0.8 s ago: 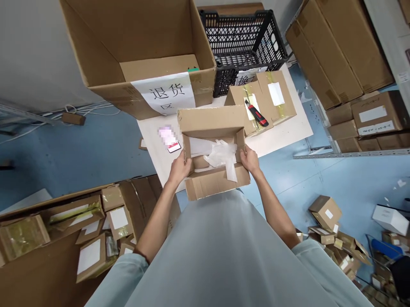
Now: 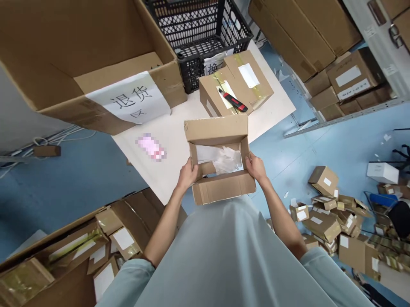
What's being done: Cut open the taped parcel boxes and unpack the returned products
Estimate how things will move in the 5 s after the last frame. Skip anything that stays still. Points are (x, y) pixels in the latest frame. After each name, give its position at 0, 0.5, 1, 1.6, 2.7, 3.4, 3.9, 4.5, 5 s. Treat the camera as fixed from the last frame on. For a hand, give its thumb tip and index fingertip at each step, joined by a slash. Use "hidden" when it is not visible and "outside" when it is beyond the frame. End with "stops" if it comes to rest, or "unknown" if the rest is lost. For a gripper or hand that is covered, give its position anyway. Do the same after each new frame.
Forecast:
open cardboard box: (220, 159) (269, 157) (310, 158) (273, 165) stops
long taped cardboard parcel: (221, 96) (221, 96) (221, 96) (221, 96) (221, 96) (223, 97) (206, 126) (207, 144) (208, 142)
red and black utility knife: (233, 101) (233, 101) (233, 101) (233, 101) (240, 90) (251, 78) stops
left hand: (195, 165)/(194, 159) (247, 153)/(247, 147) (293, 148)/(294, 144) (296, 138)/(296, 136) (223, 116)/(224, 112) (226, 122)/(227, 112) (193, 146)/(191, 149) (191, 169)/(186, 163) (199, 169)/(192, 160)
right hand: (247, 158)/(244, 155) (293, 167)/(290, 164) (323, 171)/(322, 170) (311, 146)/(308, 144) (245, 100)/(243, 96) (219, 76)/(211, 70) (222, 106)/(221, 105) (234, 127)/(232, 129) (228, 142)/(227, 140)

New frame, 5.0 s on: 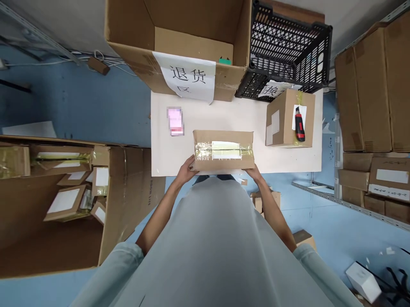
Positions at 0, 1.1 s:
long taped cardboard parcel: (224, 151) (227, 136)
left hand: (201, 169)/(200, 156) (199, 156)/(200, 151)
right hand: (241, 163)/(241, 160) (254, 154)/(247, 151)

